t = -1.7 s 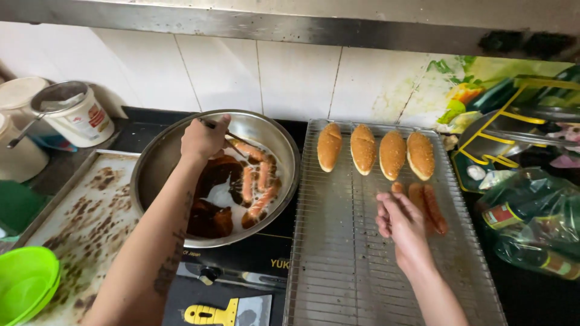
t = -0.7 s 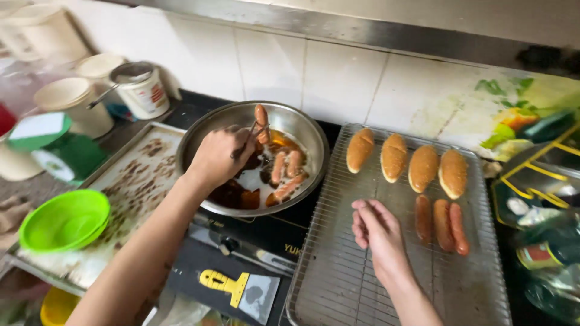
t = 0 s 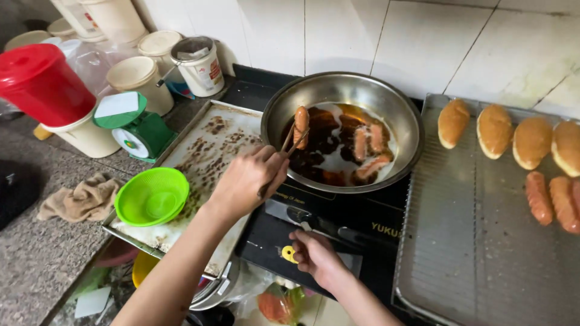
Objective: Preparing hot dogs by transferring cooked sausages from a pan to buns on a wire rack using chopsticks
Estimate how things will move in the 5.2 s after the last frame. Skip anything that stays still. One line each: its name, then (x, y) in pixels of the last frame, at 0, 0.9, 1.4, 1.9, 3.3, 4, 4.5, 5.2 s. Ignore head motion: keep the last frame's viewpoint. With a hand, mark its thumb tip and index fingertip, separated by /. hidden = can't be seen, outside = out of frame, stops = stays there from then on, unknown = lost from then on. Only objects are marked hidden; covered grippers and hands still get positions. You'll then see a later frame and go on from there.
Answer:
dark wooden chopsticks: (280, 161) (277, 162) (289, 153) (336, 153) (339, 143) (299, 147) (291, 153) (298, 152)
fried sausage: (301, 128) (297, 129) (311, 125) (361, 126) (366, 109) (324, 122) (310, 129) (320, 122)
left hand: (289, 164)/(277, 168) (284, 168)/(276, 168) (299, 158)/(294, 154) (345, 159)/(335, 157) (345, 156)/(336, 152) (305, 150)/(299, 154) (297, 165)/(289, 165) (304, 157)/(297, 159)

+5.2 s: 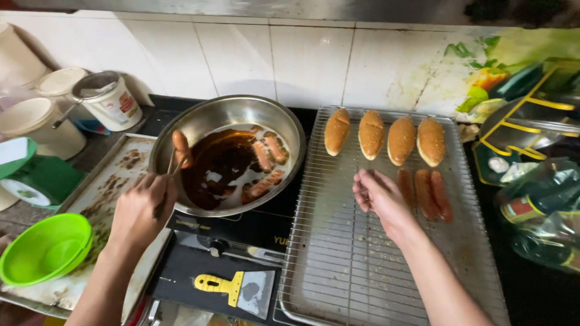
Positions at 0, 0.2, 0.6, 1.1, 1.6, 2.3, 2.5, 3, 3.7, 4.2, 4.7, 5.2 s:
dark wooden chopsticks: (168, 181) (212, 167) (362, 180) (370, 182) (367, 177) (232, 137) (237, 129) (243, 129) (198, 161) (185, 177) stops
fried sausage: (182, 149) (243, 126) (389, 181) (397, 185) (402, 190) (382, 185) stops
fried sausage: (262, 156) (262, 156) (262, 156) (262, 156) (262, 156) (262, 156) (262, 156) (259, 154) (223, 138) (207, 147) stops
left hand: (173, 185)/(169, 188) (218, 166)/(218, 171) (365, 173)/(351, 188) (369, 173)/(363, 192) (370, 163)/(364, 186) (239, 120)/(229, 144) (244, 118)/(230, 139) (239, 122)/(232, 136) (201, 160)/(202, 166) (188, 179)/(188, 179) (193, 180)/(193, 180) (192, 180)/(194, 179)
right hand: (361, 171)/(356, 178) (391, 169)/(389, 172) (475, 192)/(477, 189) (475, 200)/(473, 197) (461, 193)/(460, 191) (409, 174)/(405, 176) (406, 178)/(402, 180) (409, 188)/(409, 190) (366, 177)/(360, 183) (359, 178)/(352, 183) stops

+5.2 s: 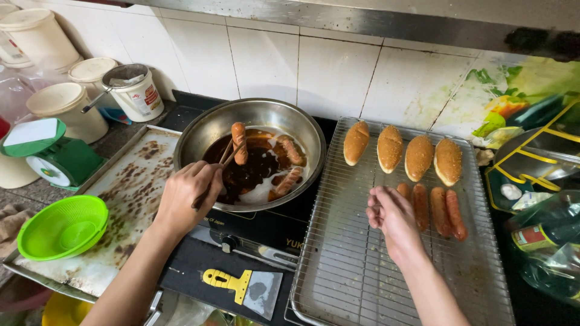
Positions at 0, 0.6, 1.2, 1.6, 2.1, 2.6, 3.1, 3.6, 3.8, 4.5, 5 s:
dark wooden chopsticks: (217, 168) (216, 169) (217, 170) (217, 171) (195, 176) (185, 180) (187, 181) (189, 183) (192, 185) (368, 191) (371, 194)
fried sausage: (239, 143) (237, 142) (238, 143) (237, 143) (212, 151) (198, 157) (210, 153) (199, 155) (206, 154) (389, 192) (395, 199)
left hand: (222, 173)/(223, 173) (220, 173)/(219, 174) (221, 174)/(220, 174) (221, 175)/(220, 178) (200, 179)/(193, 189) (190, 183)/(180, 194) (187, 184)/(191, 183) (195, 190)/(185, 199) (197, 191)/(190, 198) (370, 187)/(352, 200) (370, 178)/(361, 205)
right hand: (379, 189)/(372, 193) (375, 187)/(368, 192) (374, 187)/(368, 190) (373, 188)/(368, 192) (367, 189)/(364, 193) (365, 191)/(361, 194) (365, 191)/(361, 194) (368, 190)/(363, 195) (370, 192)/(366, 196) (462, 216)/(463, 219) (471, 227)/(471, 226)

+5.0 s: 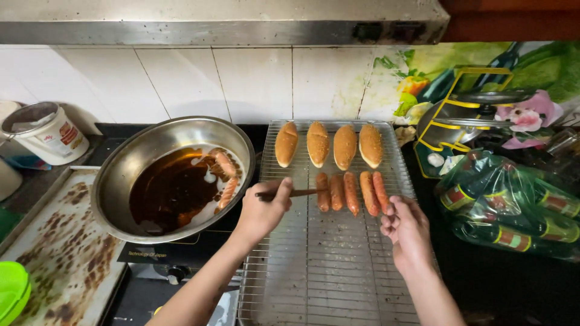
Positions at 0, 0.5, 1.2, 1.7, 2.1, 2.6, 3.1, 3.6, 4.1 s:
dark wooden chopsticks: (294, 193) (286, 187) (194, 145) (204, 143) (199, 143) (153, 166) (95, 208) (94, 213) (96, 214)
fried sausage: (226, 164) (226, 164) (226, 164) (225, 163) (220, 157) (176, 142) (123, 170) stops
left hand: (289, 178)/(287, 206) (285, 170)/(286, 199) (199, 128)/(185, 158) (205, 128)/(201, 149) (197, 136)/(188, 149) (157, 169)/(152, 177) (97, 211)/(102, 208) (95, 218)/(102, 213) (97, 217)/(105, 209)
right hand: (394, 202)/(393, 201) (371, 194)/(371, 194) (352, 196)/(352, 205) (369, 201)/(367, 209) (357, 195)/(356, 205) (326, 192)/(325, 201) (305, 193)/(303, 203) stops

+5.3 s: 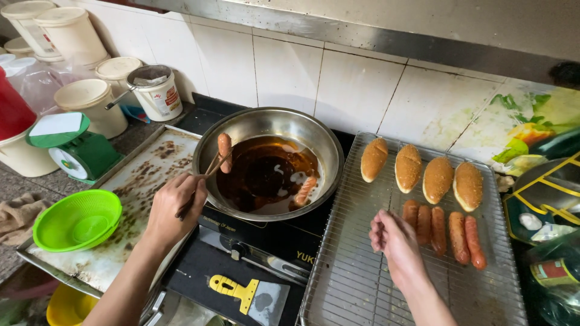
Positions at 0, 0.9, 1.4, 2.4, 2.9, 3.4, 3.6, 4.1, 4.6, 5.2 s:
dark wooden chopsticks: (203, 179) (201, 186) (207, 185) (244, 188) (380, 205) (384, 211) (383, 208) (315, 160) (299, 169) (300, 159)
fried sausage: (225, 153) (215, 161) (230, 157) (275, 150) (400, 210) (403, 216) (404, 216) (397, 212) stops
left hand: (203, 184)/(206, 181) (208, 190)/(200, 197) (209, 189)/(211, 187) (244, 188)/(240, 201) (382, 196)/(365, 212) (383, 199)/(374, 217) (387, 195)/(375, 216) (321, 152)/(311, 169) (309, 161)/(306, 166) (307, 148)/(298, 165)
right hand: (382, 215)/(376, 224) (379, 215)/(376, 224) (379, 217)/(376, 227) (393, 219)/(392, 228) (472, 248)/(469, 255) (473, 252)/(470, 257) (465, 244)/(461, 252) (449, 234)/(443, 244) (434, 229)/(428, 236) (435, 235)/(430, 241)

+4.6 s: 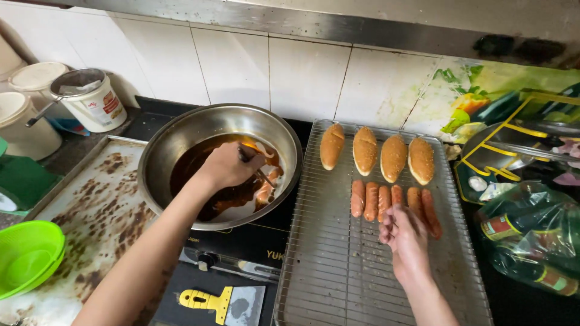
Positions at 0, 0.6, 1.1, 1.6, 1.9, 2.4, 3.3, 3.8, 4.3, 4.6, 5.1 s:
dark wooden chopsticks: (255, 168) (256, 156) (233, 154) (182, 185) (161, 196) (160, 197) (155, 194) (145, 198) stops
fried sausage: (266, 187) (263, 187) (254, 168) (212, 159) (185, 164) (185, 166) (179, 166) (165, 174) (179, 166) (180, 165) (173, 169)
left hand: (264, 158)/(262, 163) (262, 144)/(254, 163) (232, 146)/(223, 161) (180, 183)/(184, 188) (157, 196)/(160, 200) (158, 197)/(160, 203) (154, 197)/(158, 198) (149, 196)/(139, 213) (140, 197)/(149, 198) (141, 196)/(148, 198) (143, 198)/(147, 203)
right hand: (394, 207)/(390, 215) (395, 213)/(392, 220) (381, 210)/(379, 218) (359, 204)/(355, 212) (355, 204)/(350, 213) (354, 206)/(349, 215) (347, 206)/(344, 214) stops

